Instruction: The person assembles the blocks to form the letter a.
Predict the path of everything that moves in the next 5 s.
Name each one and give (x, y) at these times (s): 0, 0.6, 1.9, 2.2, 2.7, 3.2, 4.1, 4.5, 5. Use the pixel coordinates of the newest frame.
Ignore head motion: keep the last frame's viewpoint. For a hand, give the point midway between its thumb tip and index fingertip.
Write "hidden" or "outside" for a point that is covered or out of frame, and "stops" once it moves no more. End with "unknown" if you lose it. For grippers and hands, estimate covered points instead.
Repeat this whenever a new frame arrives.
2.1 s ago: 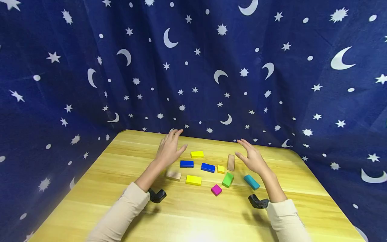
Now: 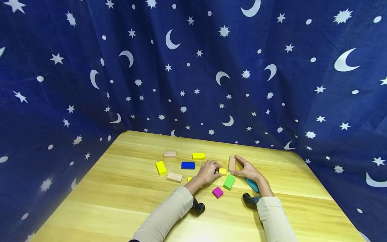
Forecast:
plain wooden block: (232, 164) (223, 161) (219, 160) stops
green block: (229, 182) (229, 182) (229, 182) (229, 182) (229, 182) (229, 182) (229, 182) (224, 183) (220, 180)
left hand: (227, 173) (221, 172) (222, 172) (222, 171) (221, 171) (224, 170) (234, 183) (229, 186) (225, 183)
right hand: (238, 165) (228, 162) (226, 161) stops

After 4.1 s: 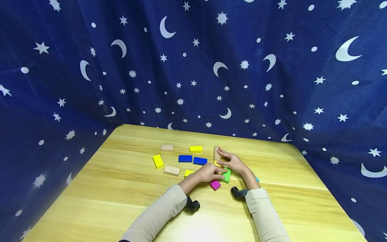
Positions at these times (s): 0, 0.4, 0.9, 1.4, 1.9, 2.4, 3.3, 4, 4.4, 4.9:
green block: (226, 175) (222, 177) (217, 174) stops
magenta square block: (215, 185) (213, 186) (211, 185) (211, 185) (211, 185) (212, 185) (198, 189) stops
left hand: (232, 177) (227, 180) (222, 176) (223, 175) (222, 174) (218, 185) (203, 191) (208, 157) (206, 162) (210, 162)

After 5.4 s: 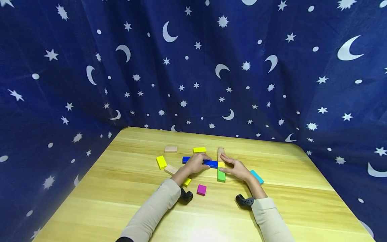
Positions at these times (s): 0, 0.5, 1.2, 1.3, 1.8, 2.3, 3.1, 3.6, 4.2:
blue block: (187, 160) (187, 160) (187, 160) (187, 160) (190, 160) (195, 160) (197, 161) stops
left hand: (216, 165) (216, 165) (199, 156) (197, 157) (194, 161) (199, 161) (202, 162) (203, 163) (205, 158)

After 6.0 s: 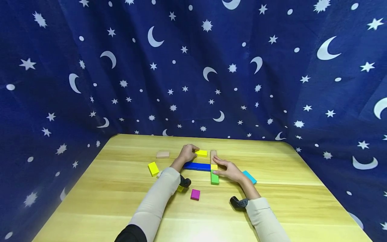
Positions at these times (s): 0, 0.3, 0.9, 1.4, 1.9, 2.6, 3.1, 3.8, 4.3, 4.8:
plain wooden block: (163, 155) (163, 155) (163, 155) (163, 155) (163, 155) (163, 155) (163, 154) (176, 148) (189, 150) (192, 152)
left hand: (201, 153) (203, 152) (206, 152) (206, 152) (205, 150) (173, 141) (167, 155) (179, 150) (193, 151) (195, 153)

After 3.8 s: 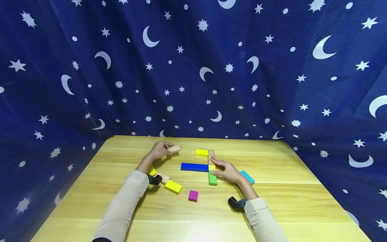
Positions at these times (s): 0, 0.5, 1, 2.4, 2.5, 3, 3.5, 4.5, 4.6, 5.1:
plain wooden block: (174, 149) (187, 151) stops
long yellow block: (173, 186) (173, 186) (173, 186) (173, 186) (173, 186) (174, 186) (176, 179) (177, 180) stops
left hand: (176, 151) (190, 152) (193, 153) (183, 163) (182, 169) (181, 191) (183, 181) (185, 183) (185, 184) (182, 186)

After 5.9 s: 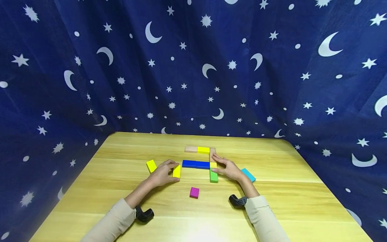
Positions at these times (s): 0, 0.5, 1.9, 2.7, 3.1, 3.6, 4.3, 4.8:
plain wooden block: hidden hidden (162, 176) (167, 182) (177, 192) (178, 191) (182, 184) (183, 183)
left hand: (183, 173) (184, 172) (169, 179) (172, 185) (182, 195) (179, 193) (184, 186) (186, 184)

